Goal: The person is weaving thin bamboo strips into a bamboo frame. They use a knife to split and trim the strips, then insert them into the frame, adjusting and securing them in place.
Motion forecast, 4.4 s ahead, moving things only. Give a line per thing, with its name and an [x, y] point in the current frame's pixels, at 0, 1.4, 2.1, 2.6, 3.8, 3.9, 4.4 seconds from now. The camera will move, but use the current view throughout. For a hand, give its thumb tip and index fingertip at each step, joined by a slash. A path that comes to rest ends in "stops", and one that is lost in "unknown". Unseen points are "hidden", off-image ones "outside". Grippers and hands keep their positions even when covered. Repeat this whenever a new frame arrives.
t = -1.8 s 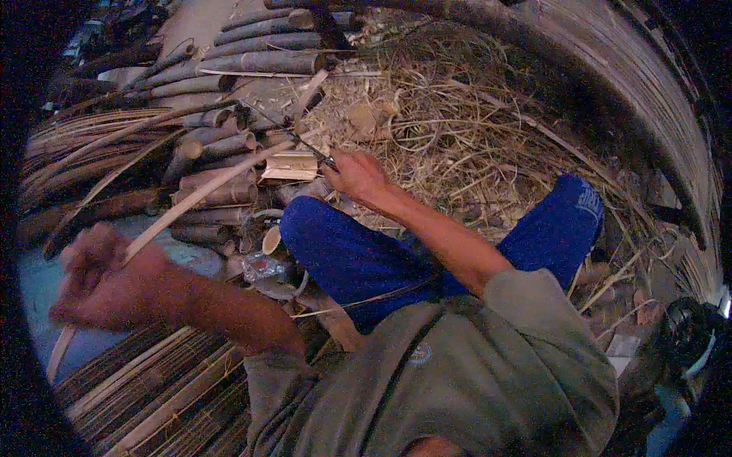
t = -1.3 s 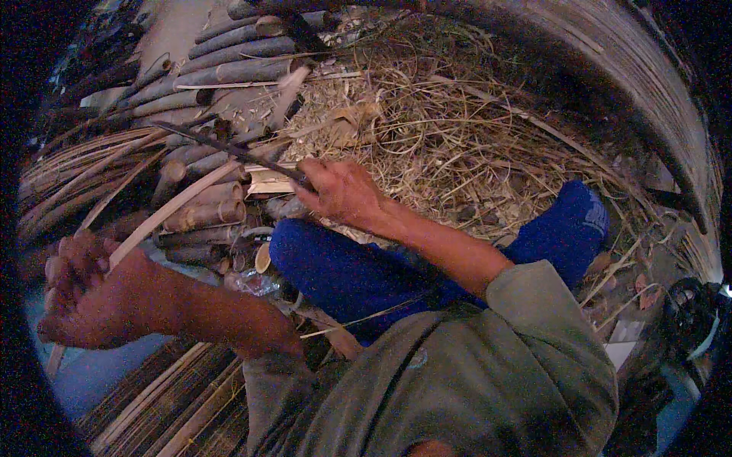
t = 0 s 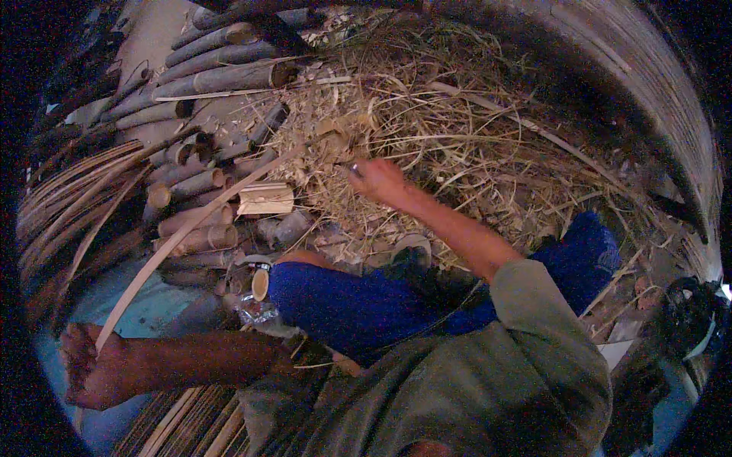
long thin bamboo strip: [154, 262] [127, 258] [108, 355] [118, 327] [121, 344] [121, 333] [107, 314]
long knife with dark handle: [334, 149] hidden [222, 227] [245, 204] [264, 241] [248, 220] [312, 169]
right hand: [351, 176]/[359, 167] [355, 184]/[364, 177] [286, 246]/[302, 227] [298, 230]/[302, 201] [292, 247]/[305, 231] [297, 239]/[311, 223] [332, 189]/[337, 167]

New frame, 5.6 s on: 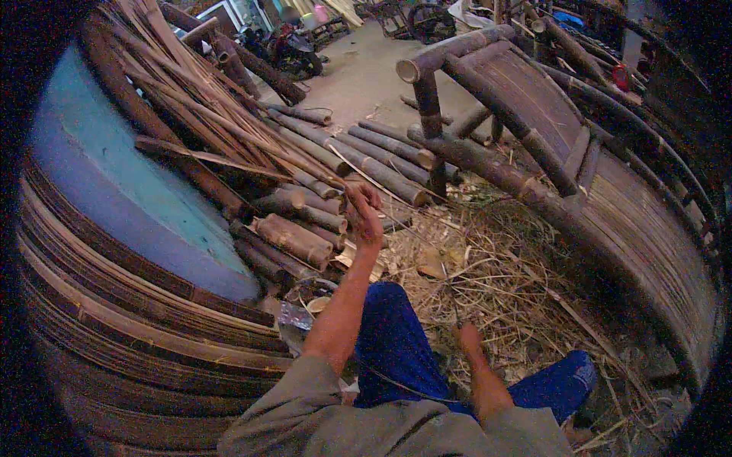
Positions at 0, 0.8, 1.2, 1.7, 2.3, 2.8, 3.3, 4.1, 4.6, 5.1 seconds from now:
long thin bamboo strip: [334, 179] [535, 248] [545, 266] [554, 269] [559, 277] [560, 276] [558, 273] [581, 266] [623, 267] [624, 270]
long knife with dark handle: [453, 297] [451, 317] stops
left hand: [353, 188]/[370, 198] [507, 250]/[489, 243] [512, 266]/[498, 253] [507, 266]/[488, 254] [506, 276]/[483, 272] [505, 273]/[495, 263] [506, 272]/[489, 260] [486, 269]/[473, 269] [484, 261]/[480, 258] [486, 259]/[477, 258]
right hand: [453, 328]/[464, 329] [571, 250]/[558, 250] [621, 278]/[609, 280] [636, 288]/[628, 281] [629, 277]/[622, 281] [633, 279]/[625, 281] [630, 277]/[620, 286] [620, 274]/[614, 269] [618, 269]/[601, 274] [616, 268]/[603, 277]

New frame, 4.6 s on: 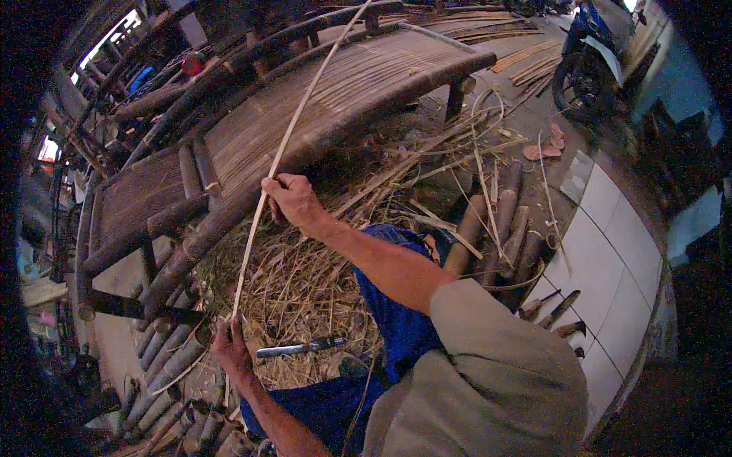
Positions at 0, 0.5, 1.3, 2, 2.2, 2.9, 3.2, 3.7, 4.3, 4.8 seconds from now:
long thin bamboo strip: [274, 166] [278, 165] [282, 176] [279, 181] [286, 178] [271, 185] [269, 183] [278, 209] stops
left hand: [234, 320]/[234, 320] [231, 319]/[233, 324] [228, 317]/[221, 324] [228, 321]/[221, 329] [227, 319]/[220, 326] [224, 319]/[219, 325] [225, 319]/[223, 325] [229, 320]/[223, 326] [233, 319]/[226, 324] [237, 314]/[230, 317]
right hand: [264, 180]/[268, 199] [262, 182]/[271, 198] [268, 189]/[273, 202] [268, 195]/[273, 208] [266, 199]/[270, 211] [257, 208]/[264, 228] [256, 207]/[264, 225] [251, 224]/[260, 241] [255, 233]/[262, 245] [264, 231]/[270, 243]

